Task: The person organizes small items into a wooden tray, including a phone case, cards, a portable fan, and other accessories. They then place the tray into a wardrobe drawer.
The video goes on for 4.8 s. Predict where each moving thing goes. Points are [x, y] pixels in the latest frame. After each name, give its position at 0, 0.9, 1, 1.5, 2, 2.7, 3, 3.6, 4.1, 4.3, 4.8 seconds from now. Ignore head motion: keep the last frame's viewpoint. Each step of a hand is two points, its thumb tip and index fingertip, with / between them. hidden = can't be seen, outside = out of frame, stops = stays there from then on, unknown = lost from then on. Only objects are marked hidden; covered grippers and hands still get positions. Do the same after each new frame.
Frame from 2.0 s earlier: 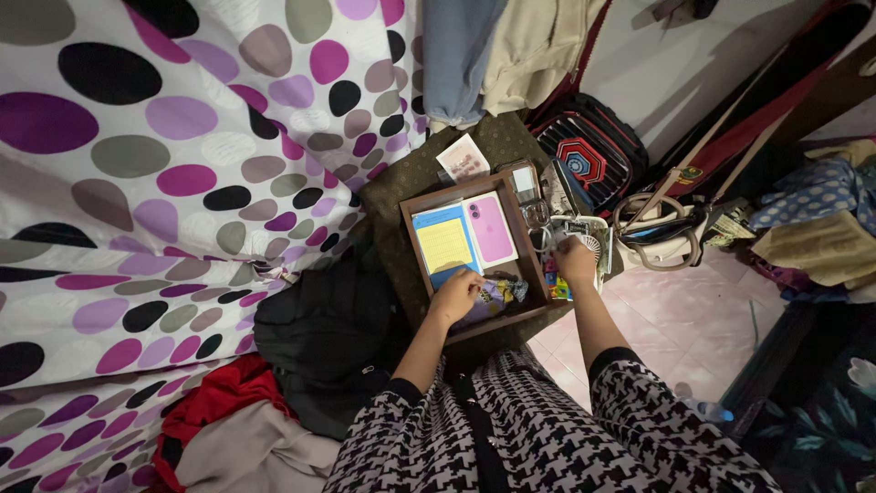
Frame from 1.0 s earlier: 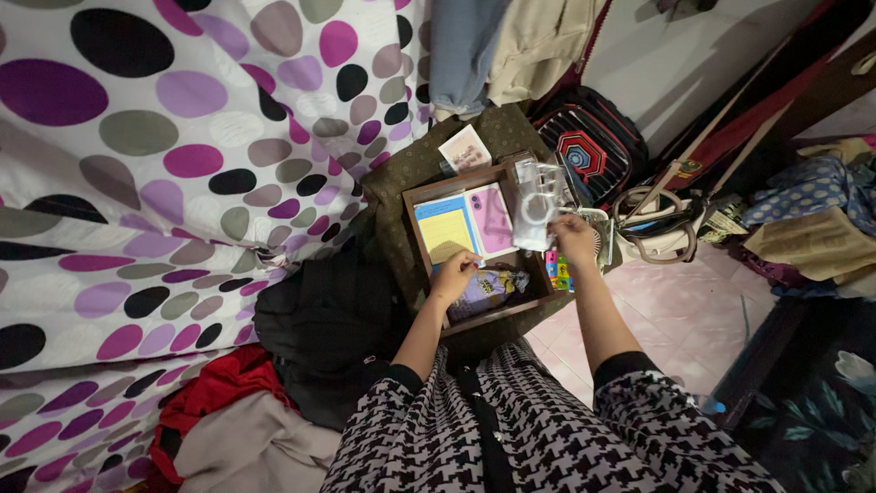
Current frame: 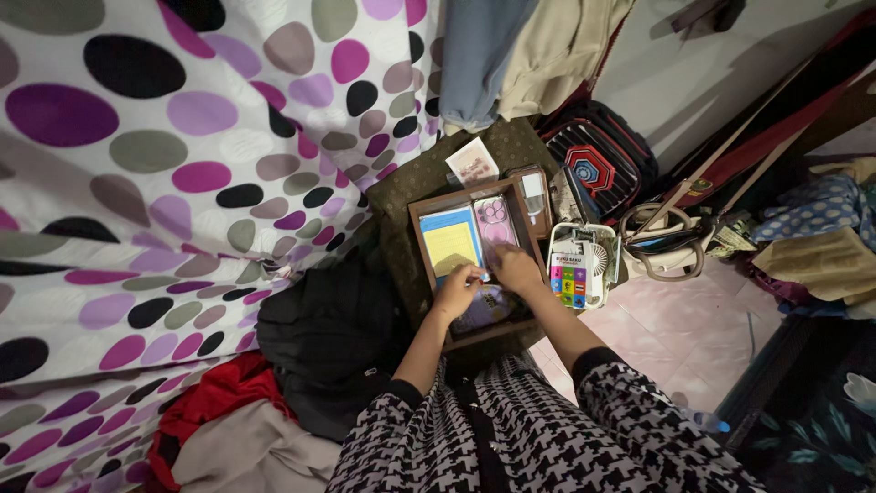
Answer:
brown phone case with white label: [535, 201] [534, 197] [535, 199] [536, 191] [552, 163] [516, 246] [526, 255] [522, 253] [540, 246] stops
stack of clear phone cases: hidden hidden hidden [523, 191] [532, 164] [488, 238] [493, 242] [486, 249] stops
left hand: [479, 282]/[482, 272] [473, 277]/[474, 270] [471, 277]/[472, 272] [468, 274]/[471, 267] [459, 270]/[462, 262] [490, 245]/[508, 246] [501, 256]/[501, 256] [497, 271]/[494, 259] [494, 275]/[468, 265] [494, 277]/[478, 261] [490, 278]/[483, 266]
right hand: [494, 263]/[497, 254] [526, 211]/[550, 206] [526, 213]/[551, 209] [529, 203]/[552, 198] [546, 173]/[563, 167] [514, 250]/[517, 235] [526, 258]/[540, 245] [536, 250]/[539, 242] [555, 245]/[554, 236] [548, 248]/[551, 239] [554, 257]/[559, 252]

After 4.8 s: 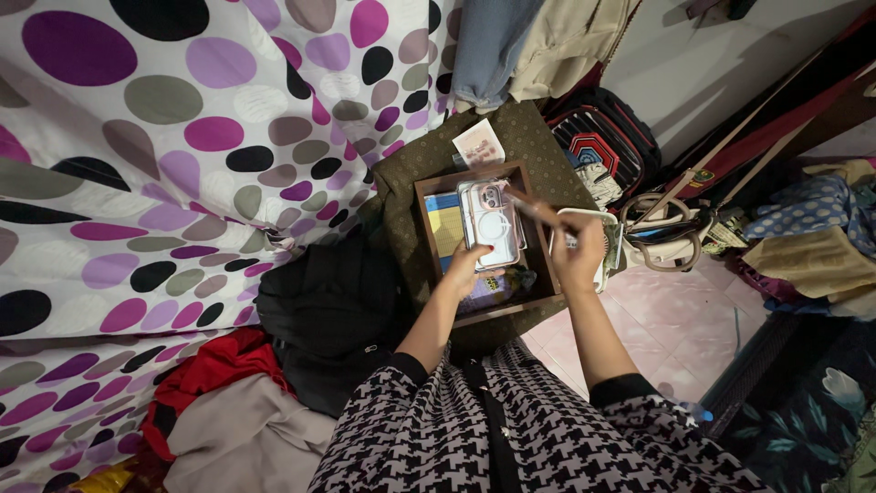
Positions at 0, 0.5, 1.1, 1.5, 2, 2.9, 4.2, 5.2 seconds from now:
stack of clear phone cases: [490, 225] [478, 222] [476, 225] [500, 226] [512, 231] [513, 200] [555, 173] [563, 79]
cream patterned pouch: [598, 183] [598, 183] [598, 183] [598, 183] [598, 183] [598, 183] [598, 183] [605, 155]
left hand: [491, 248]/[483, 237] [487, 247]/[483, 237] [479, 247]/[474, 229] [489, 241]/[485, 215] [496, 240]/[484, 205] [499, 216]/[484, 213] [518, 220]/[517, 201] [524, 191]/[524, 182]
right hand: [558, 225]/[564, 219] [557, 217]/[570, 211] [558, 221]/[567, 216] [529, 228]/[534, 212] [528, 218]/[523, 203] [516, 239]/[519, 239] [567, 183]/[567, 182] [602, 168]/[610, 155]

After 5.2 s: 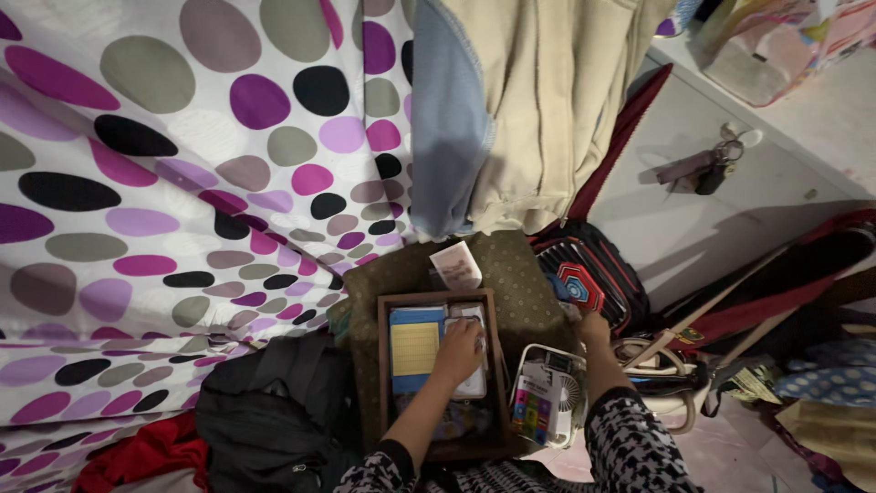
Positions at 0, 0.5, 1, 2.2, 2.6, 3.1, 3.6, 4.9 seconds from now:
stack of clear phone cases: [469, 345] [461, 391] [448, 445] stops
cream patterned pouch: [572, 314] [599, 317] [510, 390] [435, 413] [454, 459] [469, 445] [465, 442] [460, 475]
colorful pocket booklet: [537, 401] [537, 401] [537, 401] [537, 401] [537, 401] [537, 401] [537, 401] [529, 421]
left hand: [478, 346]/[479, 336] [473, 364]/[473, 348] [483, 411]/[478, 389] [414, 425]/[402, 410] [438, 453]/[439, 448] [441, 447]/[432, 435] [437, 444]/[435, 430] [465, 439]/[470, 431]
right hand: [571, 319]/[581, 306] [613, 329]/[619, 323] [534, 401]/[529, 396] [481, 426]/[477, 409] [480, 420]/[477, 410] [448, 474]/[447, 453] [451, 474]/[452, 452] [534, 469]/[555, 467]

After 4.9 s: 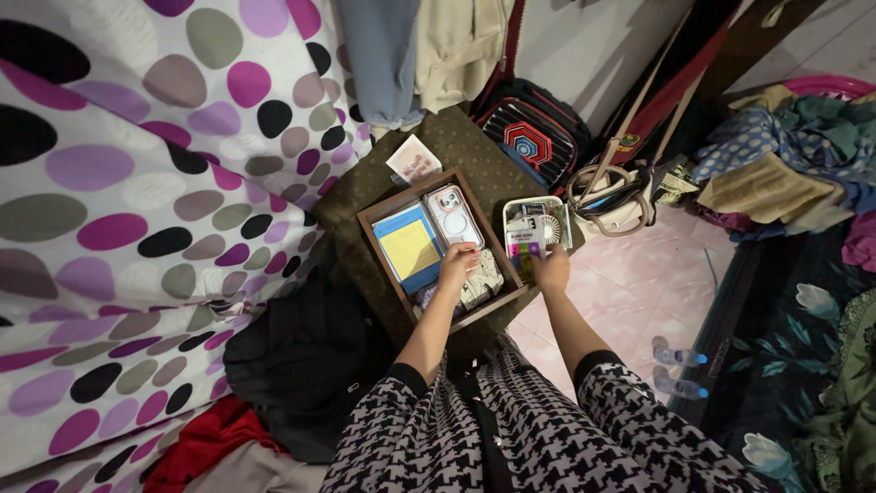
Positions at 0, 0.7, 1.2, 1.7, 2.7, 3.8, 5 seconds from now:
colorful pocket booklet: [524, 244] [543, 240] [509, 263] [533, 242] [517, 253] [504, 250] [445, 239]
bunch of white cards and notepad: hidden [566, 207] [492, 226] [480, 240] [474, 242] [469, 238] [431, 228]
left hand: [472, 253]/[474, 248] [485, 249]/[490, 243] [485, 240]/[490, 231] [467, 245]/[472, 234] [462, 245]/[467, 229] [464, 248]/[461, 239] [437, 238]/[431, 231]
right hand: [532, 256]/[548, 248] [552, 244]/[554, 236] [513, 259]/[519, 243] [540, 231]/[544, 222] [516, 242]/[514, 228] [508, 237]/[512, 227] [461, 242]/[463, 219]

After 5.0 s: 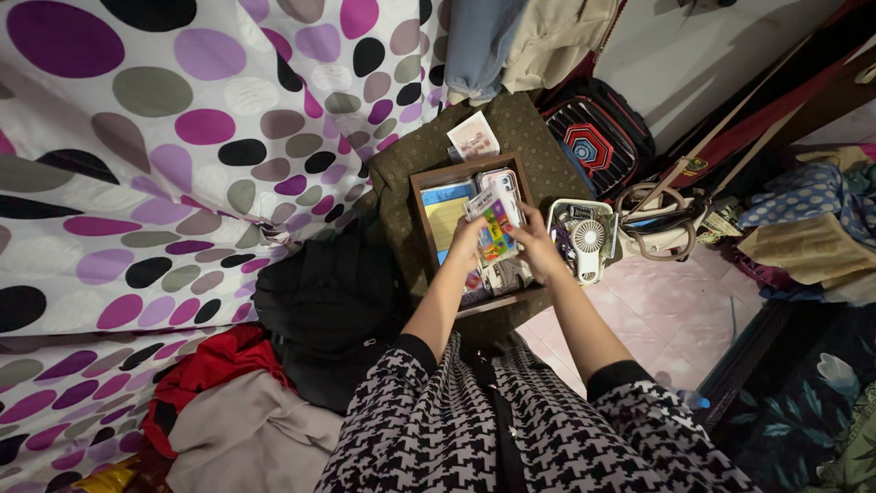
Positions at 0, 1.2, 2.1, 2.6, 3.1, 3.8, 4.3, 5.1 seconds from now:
colorful pocket booklet: [495, 222] [455, 222] stops
bunch of white cards and notepad: [483, 210] [448, 214] [433, 209] stops
small red card: hidden [484, 294] [480, 264] [478, 246] [487, 224] [496, 212] [487, 211] [470, 210]
left hand: [485, 222]/[480, 215] [409, 204]/[432, 204] [443, 216]/[446, 215] [470, 238]/[472, 229] [482, 235]/[477, 226] [497, 226]/[487, 220] [467, 223]/[462, 217] [519, 238]/[523, 233]
right hand: [512, 227]/[517, 206] [466, 229]/[475, 223] [483, 284]/[478, 270] [485, 245]/[481, 241] [522, 249]/[522, 243] [532, 252]/[531, 248] [534, 250]/[532, 246] [609, 270]/[609, 262]

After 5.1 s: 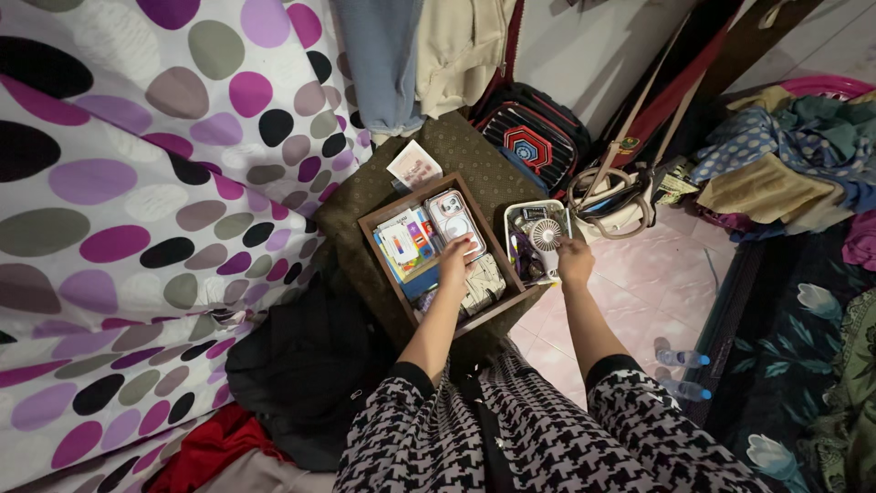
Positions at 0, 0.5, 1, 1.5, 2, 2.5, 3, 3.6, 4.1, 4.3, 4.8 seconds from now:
green and white packet: [569, 230] [563, 220] [510, 213] [452, 233] [430, 240] [386, 229] [377, 219] [390, 218] stops
left hand: [468, 242]/[471, 236] [445, 248]/[447, 240] [484, 243]/[483, 234] [432, 244]/[428, 231] [407, 248]/[406, 241] [363, 242]/[363, 233] [354, 239]/[364, 236] [379, 236]/[380, 234] [387, 209]/[385, 202] [379, 181]/[379, 176] [361, 161]/[364, 157]
right hand: [563, 247]/[562, 238] [568, 237]/[572, 227] [531, 234]/[540, 217] [472, 235]/[471, 229] [449, 244]/[448, 243] [398, 245]/[400, 242] [387, 238]/[390, 232] [381, 238]/[379, 233] [415, 181]/[415, 179] [408, 157]/[407, 154] [382, 145]/[391, 124]

